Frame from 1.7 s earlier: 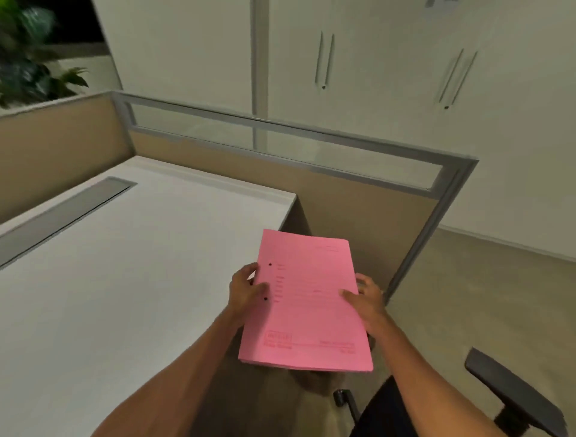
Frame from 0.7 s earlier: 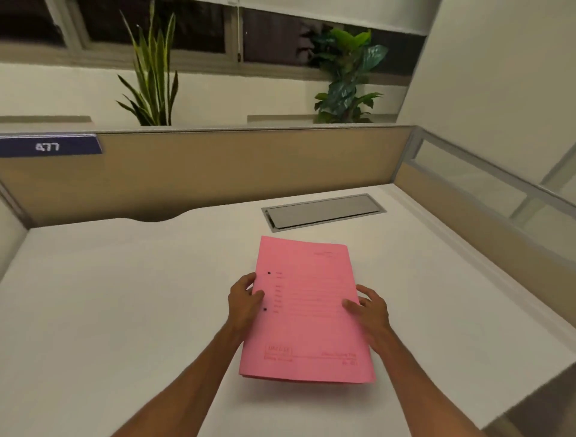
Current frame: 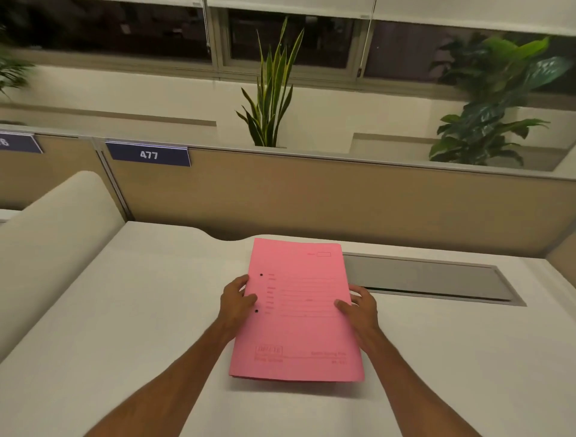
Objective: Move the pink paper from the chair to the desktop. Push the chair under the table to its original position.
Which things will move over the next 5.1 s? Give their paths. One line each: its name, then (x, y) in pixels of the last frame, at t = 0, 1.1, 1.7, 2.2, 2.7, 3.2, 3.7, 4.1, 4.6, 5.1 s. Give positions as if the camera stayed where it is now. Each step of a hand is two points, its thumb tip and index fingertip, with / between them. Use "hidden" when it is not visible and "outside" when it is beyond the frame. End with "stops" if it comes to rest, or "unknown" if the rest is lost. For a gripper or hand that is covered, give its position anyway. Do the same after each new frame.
pink paper folder: (297, 309) (292, 289) stops
left hand: (253, 297)/(253, 278) (253, 273)/(251, 264) (270, 282)/(262, 276) (295, 321)/(276, 295) (317, 383)/(300, 342) outside outside unknown
right hand: (334, 304)/(345, 290) (325, 283)/(333, 275) (327, 290)/(334, 283) (329, 324)/(347, 313) (346, 405)/(376, 375) outside outside unknown

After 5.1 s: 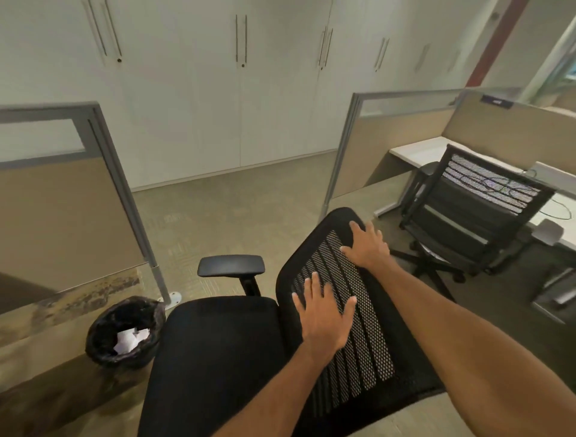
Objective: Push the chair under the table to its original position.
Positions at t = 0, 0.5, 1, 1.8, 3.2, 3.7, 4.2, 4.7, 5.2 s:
black mesh-back office chair: (284, 347) (284, 347) (290, 339) (282, 337) (268, 372) (260, 400) (247, 399) (203, 413) (162, 428)
left hand: (353, 295)/(327, 279) (387, 297)/(353, 283) (384, 299)/(356, 286) (419, 293)/(363, 281) (396, 280)/(363, 303) (377, 291)/(344, 319) (348, 298)/(318, 332) (293, 311)/(261, 346) (223, 320)/(189, 360)
right hand: (341, 248)/(352, 222) (346, 246)/(355, 221) (347, 245)/(355, 221) (353, 246)/(352, 230) (345, 269)/(340, 266) (319, 281)/(323, 277) (300, 289)/(290, 287) (242, 304)/(243, 296) (171, 317)/(177, 308)

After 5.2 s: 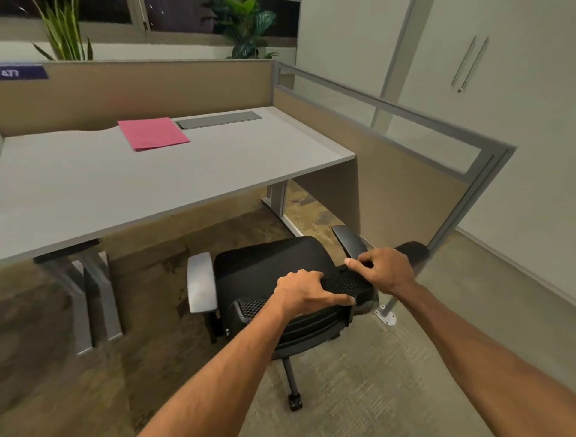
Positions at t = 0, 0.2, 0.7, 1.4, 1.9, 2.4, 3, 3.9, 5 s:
black mesh-back office chair: (288, 311) (289, 295) (308, 267) (278, 238) (256, 228) (253, 216) (249, 209) stops
left hand: (355, 296)/(324, 291) (348, 276)/(319, 273) (339, 240)/(300, 236) (300, 210)/(263, 224) (264, 184)/(239, 207) (248, 177)/(227, 199) (237, 171)/(214, 193) (224, 166)/(198, 162) (228, 113)/(198, 86)
right hand: (346, 258)/(357, 270) (340, 244)/(350, 257) (325, 218)/(334, 228) (293, 190)/(301, 201) (267, 180)/(279, 195) (256, 173)/(271, 187) (246, 166)/(263, 181) (242, 163)/(247, 150) (230, 109)/(240, 81)

